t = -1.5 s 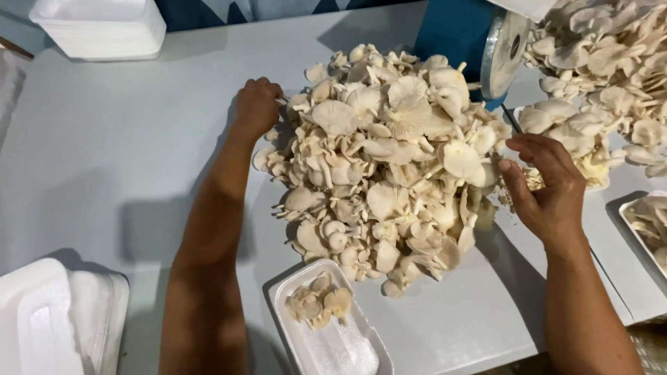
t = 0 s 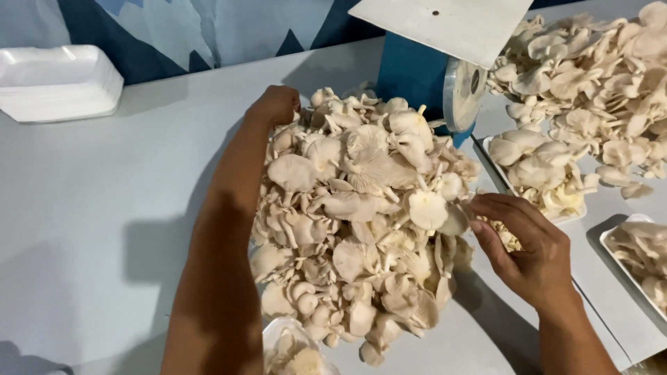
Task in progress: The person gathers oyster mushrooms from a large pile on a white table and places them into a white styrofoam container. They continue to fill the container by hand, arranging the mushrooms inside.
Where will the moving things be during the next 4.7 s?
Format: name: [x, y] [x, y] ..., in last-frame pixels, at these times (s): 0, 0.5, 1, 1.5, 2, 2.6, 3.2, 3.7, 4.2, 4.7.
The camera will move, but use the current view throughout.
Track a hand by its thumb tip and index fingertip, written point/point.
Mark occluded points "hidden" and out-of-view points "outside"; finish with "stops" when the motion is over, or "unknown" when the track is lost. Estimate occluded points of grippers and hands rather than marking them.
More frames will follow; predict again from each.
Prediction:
white styrofoam tray: [295, 352] [295, 352] [295, 352] [295, 352] [295, 352] [295, 352] outside outside outside outside
small beige oyster mushroom: [371, 353] [371, 353] [371, 353] [371, 353] [371, 353] [376, 358] outside outside outside hidden
left hand: [284, 110]/[292, 116] [381, 102]/[400, 86] [277, 98]/[287, 86] [239, 184]/[245, 182] outside outside [293, 354]/[297, 364] [267, 350]/[264, 362] [259, 339]/[255, 362] [263, 347]/[259, 360]
right hand: [473, 225]/[470, 206] [481, 228]/[477, 213] [495, 222]/[492, 213] [477, 224]/[481, 212] [422, 309]/[416, 306] [394, 344]/[384, 349] outside [336, 292]/[334, 289] [320, 363]/outside outside

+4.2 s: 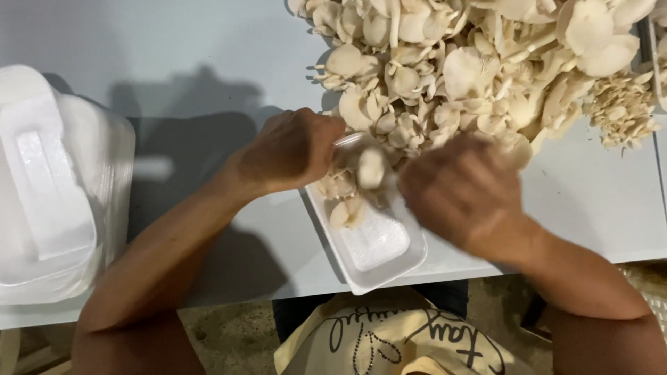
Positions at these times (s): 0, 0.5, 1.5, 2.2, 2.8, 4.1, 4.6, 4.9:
white styrofoam tray: [364, 216] [362, 218] [367, 225] [366, 218] [385, 216] [398, 217] [391, 214] [386, 216]
large frilled oyster mushroom: hidden hidden hidden [557, 63] [612, 19] [555, 58] [396, 164] [382, 172]
left hand: [327, 141]/[322, 160] [326, 153]/[322, 162] [328, 163]/[327, 172] [326, 157]/[313, 165] [339, 150]/[326, 163] [351, 163]/[360, 149] [350, 156]/[355, 149] [347, 158]/[357, 150]
right hand: [415, 158]/[407, 176] [403, 191]/[397, 210] [412, 154]/[421, 150] [591, 66]/[579, 75] [652, 15]/[632, 23] [571, 68]/[575, 59] [396, 210]/[400, 203] [380, 211]/[387, 210]

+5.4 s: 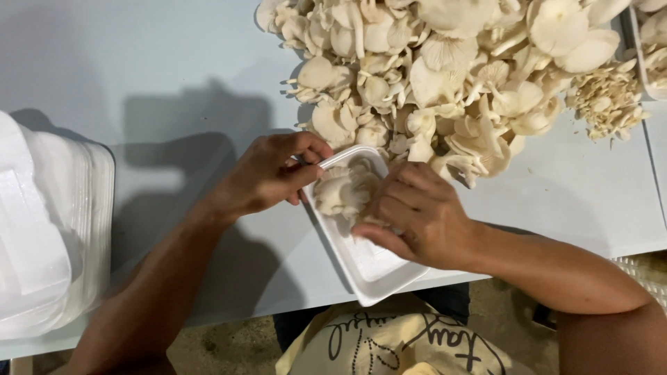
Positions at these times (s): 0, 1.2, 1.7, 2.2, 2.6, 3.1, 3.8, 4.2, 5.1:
white styrofoam tray: [363, 226] [357, 231] [356, 229] [348, 240] [348, 239] [347, 241] [346, 240] [346, 241] [345, 234]
large frilled oyster mushroom: [342, 194] [314, 218] stops
left hand: [317, 171]/[327, 159] [314, 177]/[323, 172] [324, 183]/[333, 178] [302, 186]/[314, 177] [304, 186]/[316, 174] [304, 186]/[318, 175] [303, 186]/[315, 174] [305, 187]/[319, 174] [303, 181]/[317, 171]
right hand: [354, 227]/[377, 217] [386, 213]/[371, 202] [338, 246]/[337, 239] [380, 156]/[388, 143] [371, 166]/[375, 164] [391, 151]/[383, 144] [379, 173]/[374, 179] [361, 228]/[353, 221] [363, 253]/[363, 261]

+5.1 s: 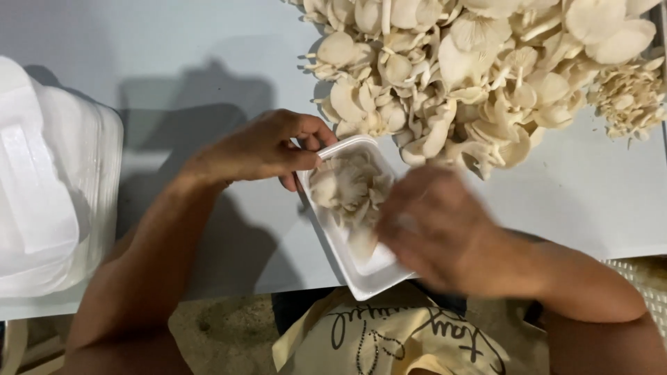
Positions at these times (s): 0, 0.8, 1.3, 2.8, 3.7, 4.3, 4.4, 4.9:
white styrofoam tray: [356, 217] [362, 217] [358, 218] [373, 233] [373, 234] [373, 225] stops
round-capped oyster mushroom: hidden [415, 154] [415, 154] [372, 179] [373, 162] stops
bright white oyster mushroom: hidden hidden hidden hidden [468, 98] [487, 86] [488, 94] [368, 194]
left hand: [319, 160]/[332, 151] [322, 161]/[334, 151] [323, 160]/[335, 151] [330, 172]/[343, 163] [336, 177]/[347, 165] [333, 168]/[344, 158] stops
right hand: [380, 233]/[380, 241] [460, 146]/[454, 154] [386, 238]/[384, 241] [378, 180]/[378, 166] [470, 95]/[483, 82] [502, 84]/[515, 76] [504, 88]/[516, 75] [384, 195]/[376, 186]

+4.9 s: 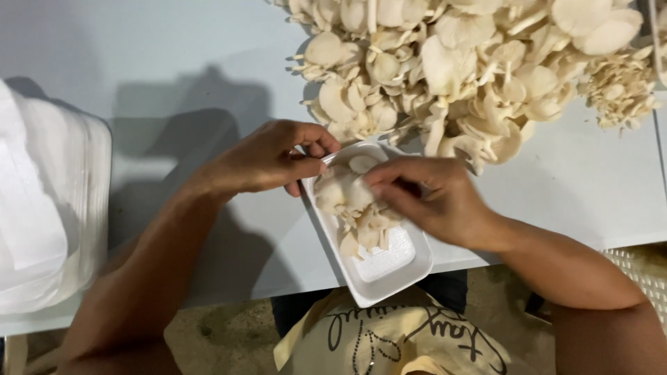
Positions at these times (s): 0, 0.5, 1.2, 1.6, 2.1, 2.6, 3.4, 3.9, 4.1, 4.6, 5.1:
white styrofoam tray: [366, 223] [366, 223] [367, 222] [367, 221] [361, 205] [359, 211] [354, 219] stops
small oval oyster mushroom: hidden hidden hidden [518, 77] [475, 145] [378, 227] [375, 237] stops
tiny long-stemmed oyster mushroom: hidden hidden hidden hidden hidden hidden [395, 188] [364, 255] stops
left hand: [323, 167]/[333, 158] [327, 165]/[337, 158] [326, 162]/[338, 155] [326, 162]/[338, 156] [318, 145]/[326, 141] [319, 149]/[333, 140] [307, 158]/[322, 150] [315, 155]/[327, 148] stops
right hand: [375, 194]/[367, 185] [477, 127]/[457, 143] [554, 75]/[567, 62] [505, 80]/[519, 55] [476, 151]/[475, 152] [392, 256]/[378, 245] [404, 197]/[400, 199] [381, 250]/[375, 259] [397, 149]/[389, 142] [387, 213]/[383, 211] [413, 136]/[392, 137]

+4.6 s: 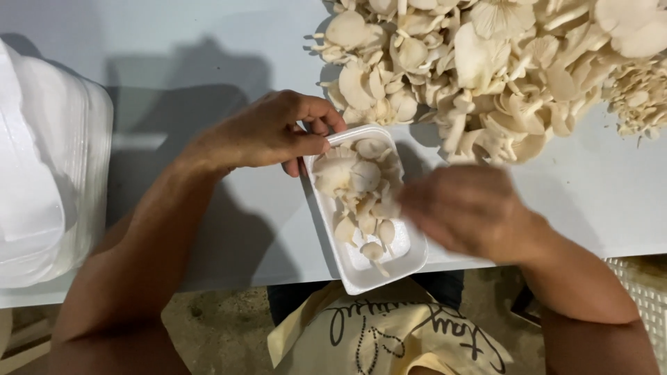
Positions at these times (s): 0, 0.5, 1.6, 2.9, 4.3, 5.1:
white styrofoam tray: [364, 209] [364, 208] [364, 209] [366, 208] [363, 209] [343, 196]
left hand: [327, 144]/[339, 138] [328, 144]/[340, 138] [328, 145]/[340, 139] [329, 144]/[343, 136] [323, 147]/[335, 139] [297, 134]/[312, 120]
right hand: [405, 210]/[401, 207] [435, 131]/[412, 131] [442, 128]/[436, 116] [458, 114]/[449, 119] [418, 201]/[409, 200] [402, 122]/[405, 120]

